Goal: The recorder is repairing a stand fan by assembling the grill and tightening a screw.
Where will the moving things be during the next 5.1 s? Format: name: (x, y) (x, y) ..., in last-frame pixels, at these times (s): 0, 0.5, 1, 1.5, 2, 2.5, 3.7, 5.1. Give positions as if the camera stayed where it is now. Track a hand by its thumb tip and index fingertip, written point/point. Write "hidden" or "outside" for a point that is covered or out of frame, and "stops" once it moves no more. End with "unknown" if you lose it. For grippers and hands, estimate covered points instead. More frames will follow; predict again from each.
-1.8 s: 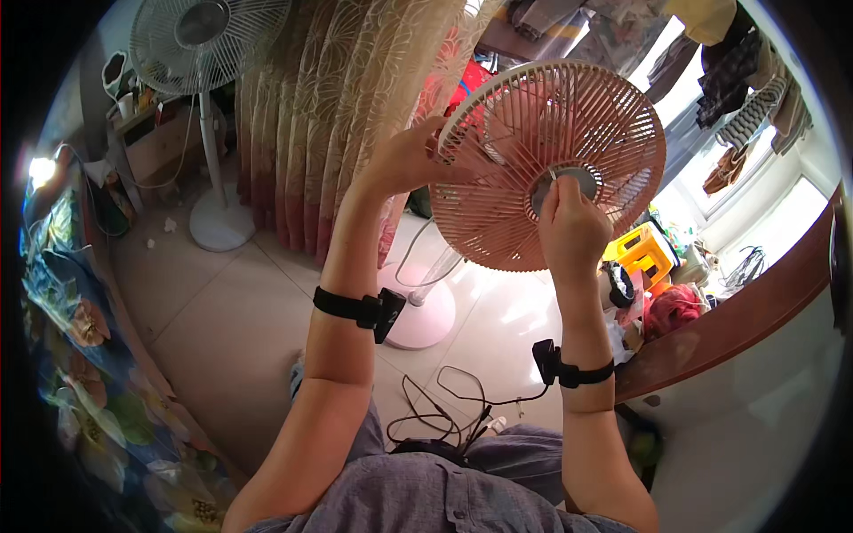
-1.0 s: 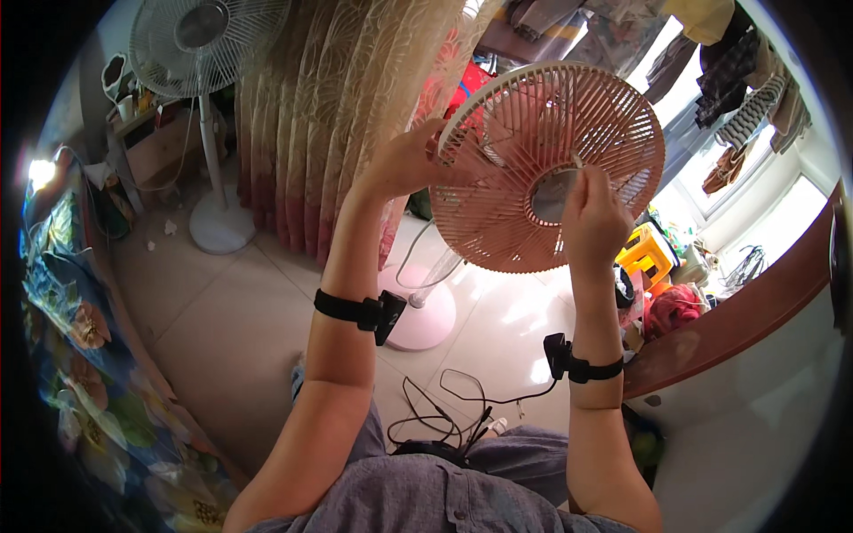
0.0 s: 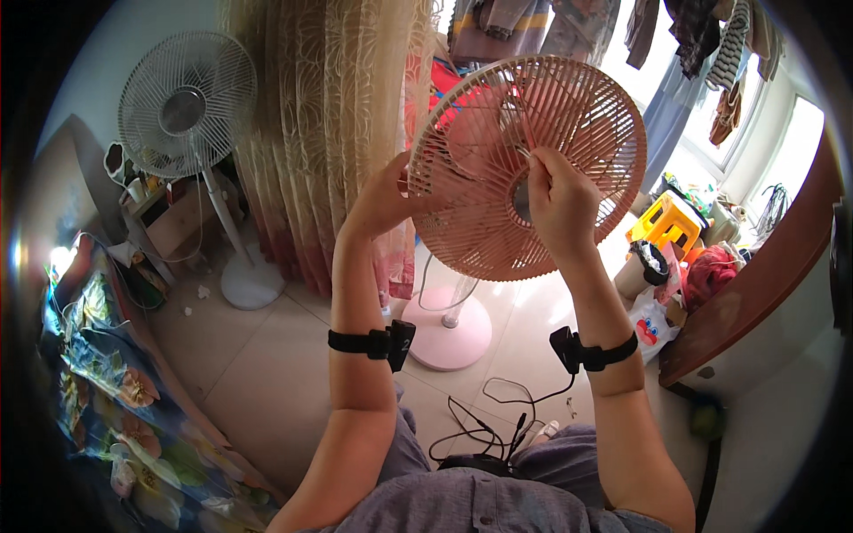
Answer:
small thin white stick tool: (525, 152) (519, 143) (519, 119) (505, 97) (530, 89) (518, 82) (520, 121) (541, 110)
right hand: (533, 161)/(537, 162) (525, 152)/(529, 155) (527, 126)/(527, 129) (514, 102)/(518, 107) (537, 93)/(538, 96) (525, 89)/(529, 90) (531, 129)/(536, 131) (540, 125)/(545, 129)

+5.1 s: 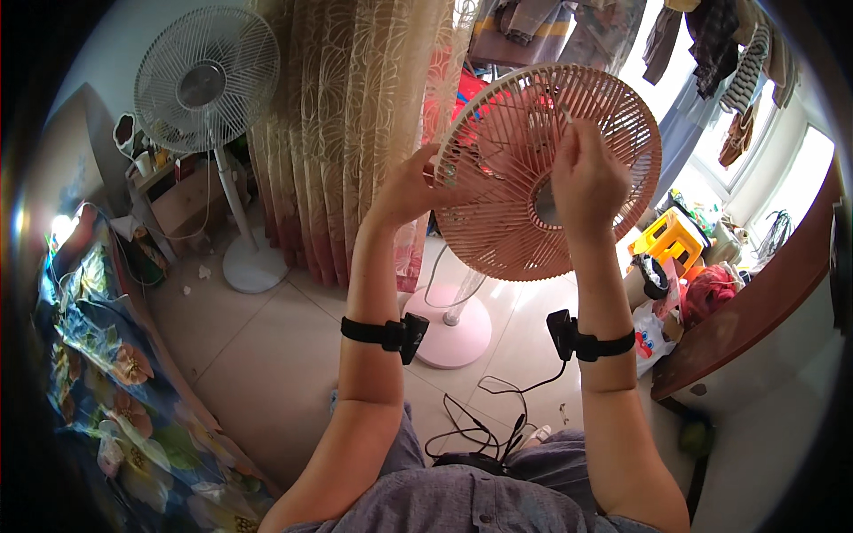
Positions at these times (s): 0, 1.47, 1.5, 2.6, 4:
small thin white stick tool: (569, 117) (551, 169) (552, 169) (554, 164) (551, 148)
right hand: (567, 131)/(571, 136) (560, 179)/(562, 179) (558, 179)/(560, 179) (564, 173)/(566, 174) (559, 154)/(561, 154)

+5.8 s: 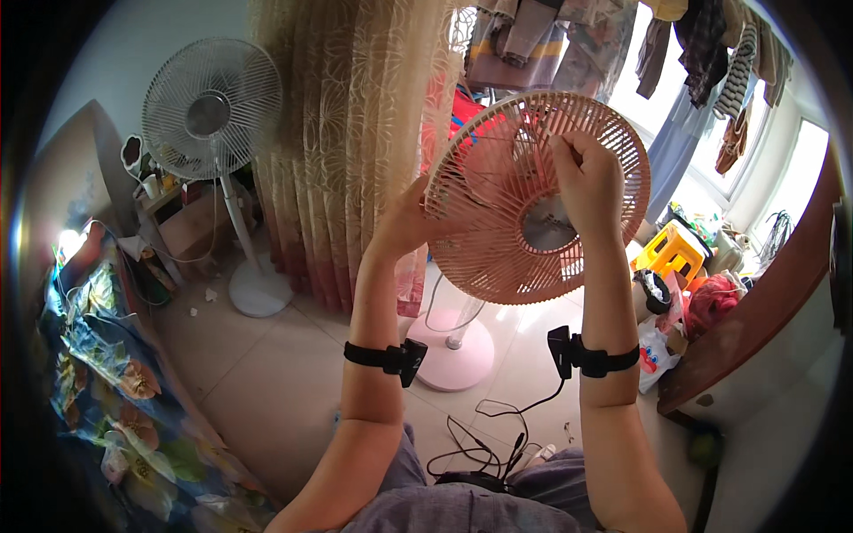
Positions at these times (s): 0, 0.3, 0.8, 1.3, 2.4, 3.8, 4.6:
small thin white stick tool: (549, 135) (543, 144) (547, 135) (566, 119) (555, 96) (557, 140) (565, 114)
right hand: (558, 140)/(561, 157) (553, 147)/(558, 160) (553, 142)/(561, 151) (577, 118)/(584, 126) (564, 96)/(575, 98) (566, 142)/(577, 145) (569, 115)/(579, 118)

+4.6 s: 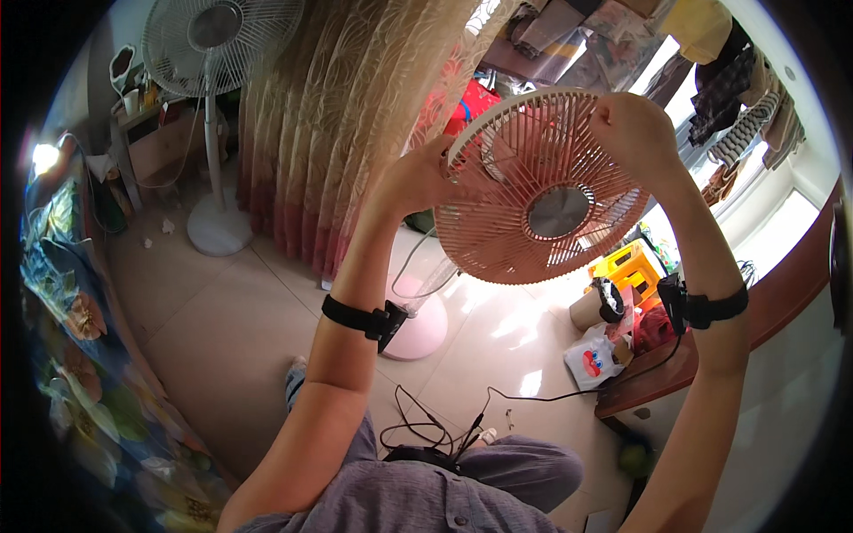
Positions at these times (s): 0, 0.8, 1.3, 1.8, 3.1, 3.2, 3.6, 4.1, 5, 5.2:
small thin white stick tool: (593, 113) (585, 130) (601, 103) (596, 118) (580, 149) (580, 147) (601, 156) (594, 149) (587, 149) (598, 144)
right hand: (598, 115)/(604, 121) (592, 134)/(594, 135) (598, 113)/(605, 115) (596, 123)/(602, 124) (583, 154)/(592, 164) (582, 150)/(591, 160) (597, 159)/(603, 167) (588, 156)/(596, 164) (589, 151)/(595, 157) (599, 145)/(603, 152)

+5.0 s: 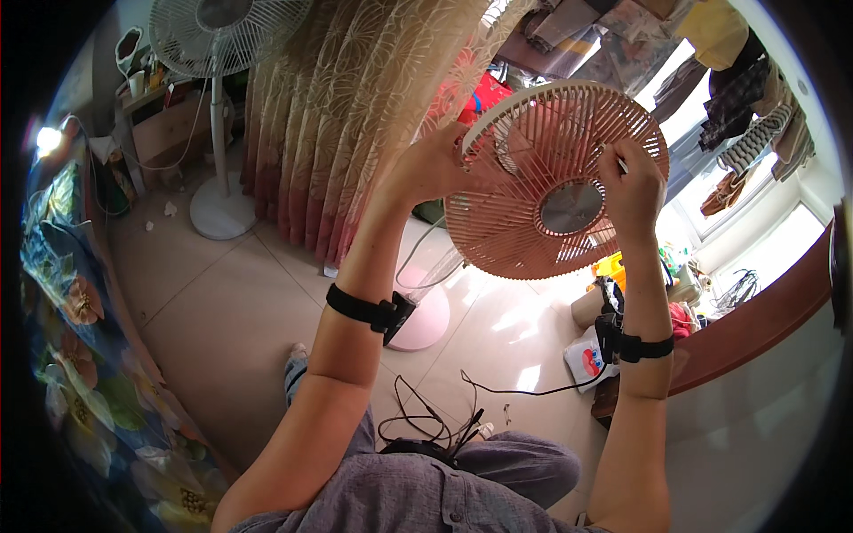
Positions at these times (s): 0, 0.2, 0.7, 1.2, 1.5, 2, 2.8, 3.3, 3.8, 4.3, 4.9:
small thin white stick tool: (606, 147) (617, 142) (611, 145) (606, 168) (606, 147) (611, 159) (602, 175) (595, 175) (610, 162) (592, 181) (601, 180)
right hand: (608, 149)/(613, 156) (619, 144)/(622, 151) (615, 147)/(621, 157) (604, 172)/(609, 181) (610, 154)/(615, 162) (612, 162)/(618, 171) (603, 179)/(607, 188) (599, 177)/(605, 185) (615, 166)/(618, 167) (600, 187)/(601, 186) (609, 188)/(609, 186)

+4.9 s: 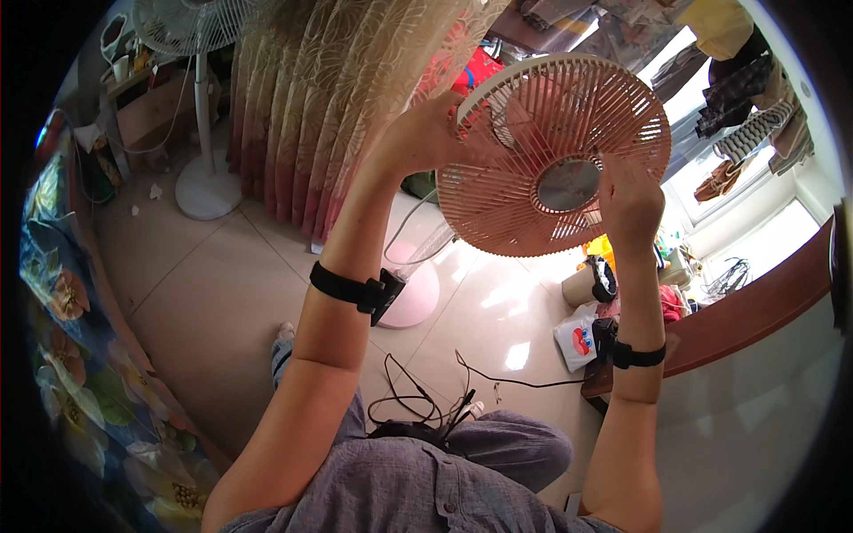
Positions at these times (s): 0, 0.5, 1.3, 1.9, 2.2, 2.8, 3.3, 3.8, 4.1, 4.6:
small thin white stick tool: (601, 157) (620, 132) (619, 131) (668, 102) (638, 132) (623, 119) (621, 131) (621, 142) (614, 138) (606, 139)
right hand: (609, 166)/(608, 164) (628, 139)/(628, 143) (633, 143)/(632, 146) (668, 114)/(668, 111) (644, 143)/(645, 141) (632, 126)/(635, 126) (634, 133)/(635, 132) (627, 146)/(629, 142) (621, 141)/(623, 138) (617, 146)/(617, 152)

